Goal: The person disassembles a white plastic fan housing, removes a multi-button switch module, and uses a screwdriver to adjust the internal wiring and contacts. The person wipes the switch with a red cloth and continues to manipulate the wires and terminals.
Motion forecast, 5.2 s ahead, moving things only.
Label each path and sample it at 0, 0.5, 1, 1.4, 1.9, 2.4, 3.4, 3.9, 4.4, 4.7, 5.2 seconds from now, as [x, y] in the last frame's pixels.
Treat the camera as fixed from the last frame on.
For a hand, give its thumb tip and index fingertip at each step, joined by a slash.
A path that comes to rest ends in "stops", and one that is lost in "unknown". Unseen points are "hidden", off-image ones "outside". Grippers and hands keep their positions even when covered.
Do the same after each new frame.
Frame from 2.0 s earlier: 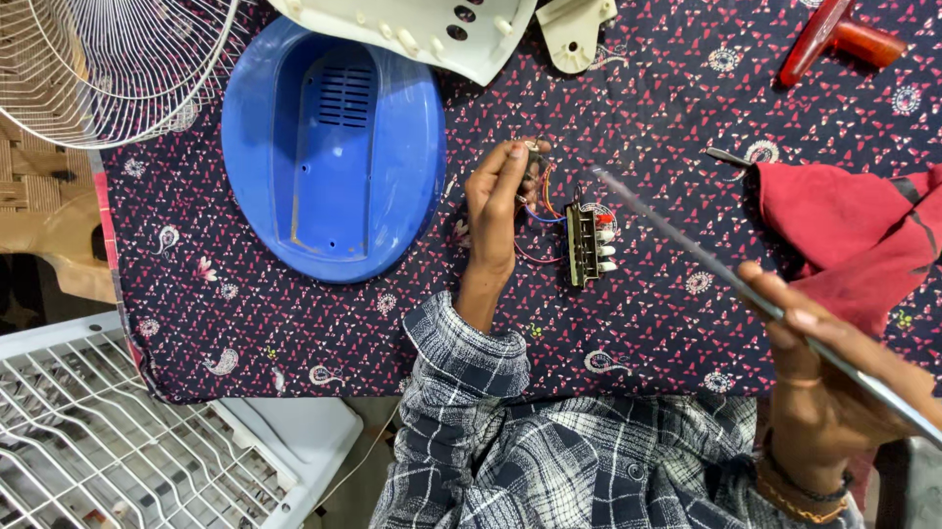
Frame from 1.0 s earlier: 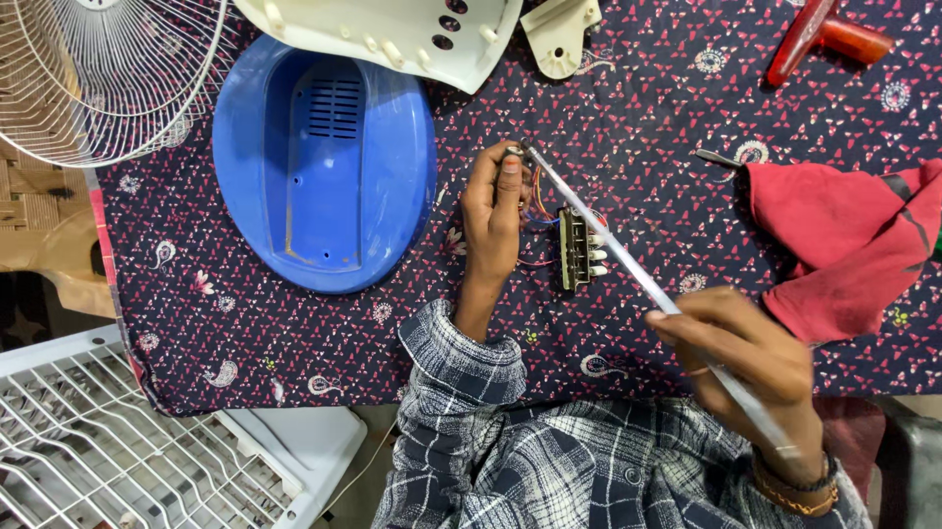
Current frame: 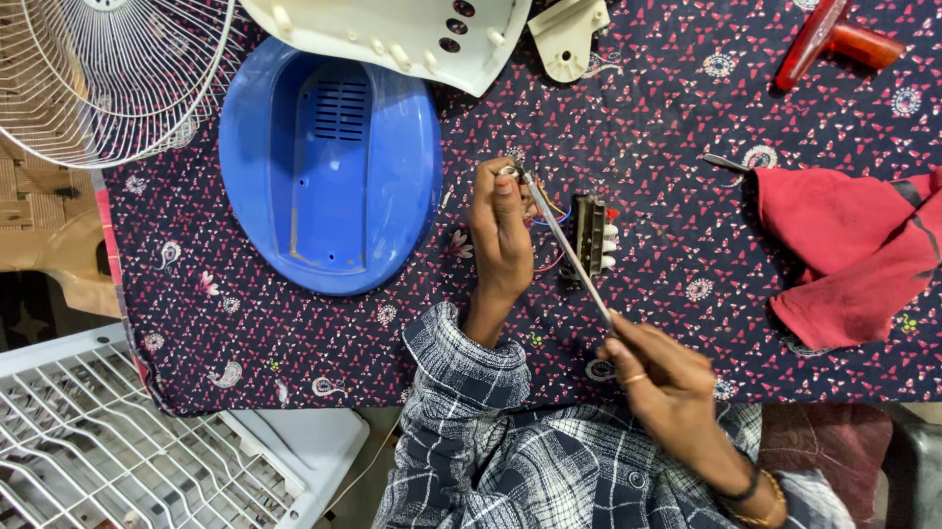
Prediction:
push-button switch module with wires and black cylinder: [584, 234] [567, 222] [573, 217] [582, 249] [595, 251] [590, 247] [598, 259] [621, 237] [632, 251] [633, 253] [637, 258]
long metal rod: [592, 288] [566, 286] [710, 273] [721, 316] [730, 339] [707, 354] [701, 344] [760, 292] [772, 271] [767, 272] [762, 294]
left hand: [503, 178]/[525, 173] [494, 175]/[520, 177] [538, 208]/[529, 233] [508, 260]/[527, 271] [540, 254]/[533, 285] [570, 256]/[540, 294] [590, 294]/[539, 311] [626, 256]/[610, 280] [626, 263]/[591, 296] [624, 270]/[586, 297] [618, 252]/[572, 277]
right hand: [615, 349]/[613, 315] [581, 343]/[578, 321] [796, 325]/[778, 287] [839, 353]/[819, 307] [793, 369]/[783, 343] [764, 376]/[763, 355] [746, 356]/[753, 333] [552, 353]/[622, 316] [564, 317]/[613, 318] [571, 323]/[630, 334] [583, 329]/[644, 353]

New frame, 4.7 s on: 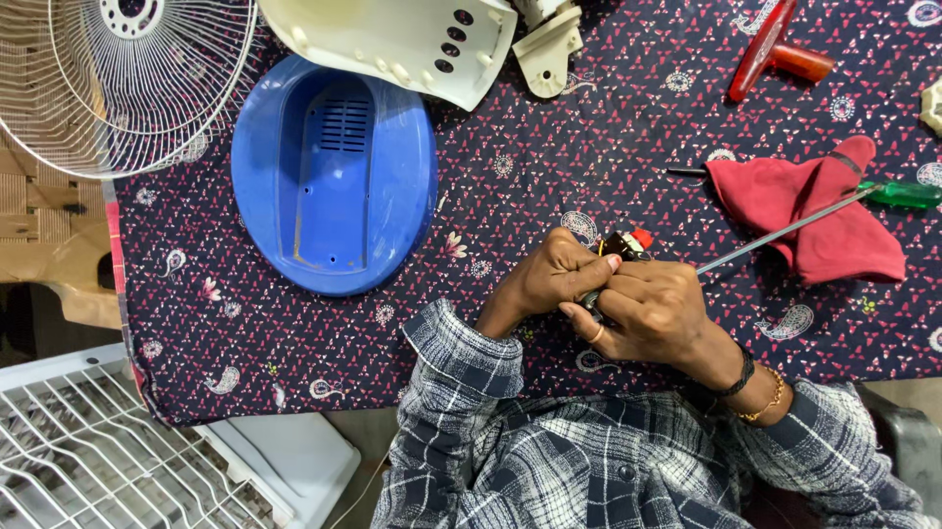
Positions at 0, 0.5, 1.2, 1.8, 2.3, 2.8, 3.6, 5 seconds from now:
push-button switch module with wires and black cylinder: [621, 247] [625, 247] [596, 238] [588, 236] [574, 233] [573, 229] [577, 227] [578, 222]
long metal rod: [736, 254] [733, 269] [721, 260] [727, 273] [754, 265] [718, 233] [677, 197] [646, 215]
left hand: [614, 263]/[580, 292] [608, 246]/[567, 272] [602, 209]/[580, 256] [583, 204]/[575, 256] [520, 185]/[545, 237] [522, 213]/[545, 240] [554, 187]/[565, 153] [563, 189]/[561, 164]
right hand: [568, 308]/[621, 317] [580, 310]/[635, 329] [566, 264]/[598, 287] [556, 269]/[594, 297] [656, 295]/[643, 266] [759, 249]/[762, 217] [700, 226]/[704, 211] [666, 248]/[667, 238]

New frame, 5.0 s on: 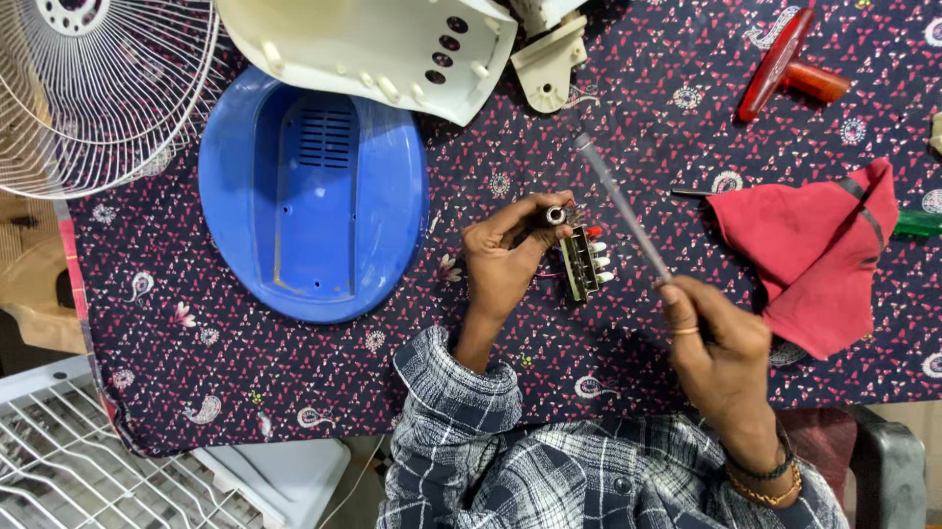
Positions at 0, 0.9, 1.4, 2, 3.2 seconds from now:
push-button switch module with wires and black cylinder: [578, 260] [580, 262] [581, 267] [586, 272] [572, 241]
long metal rod: [651, 256] [620, 270] [604, 277] [614, 264] [611, 359]
left hand: [562, 224]/[561, 197] [560, 224]/[561, 196] [562, 219]/[562, 199] [568, 226]/[569, 203] [506, 191]/[518, 193]
right hand: [672, 294]/[673, 281] [683, 320]/[680, 295] [628, 316]/[630, 304] [634, 304]/[638, 293] [640, 402]/[629, 379]

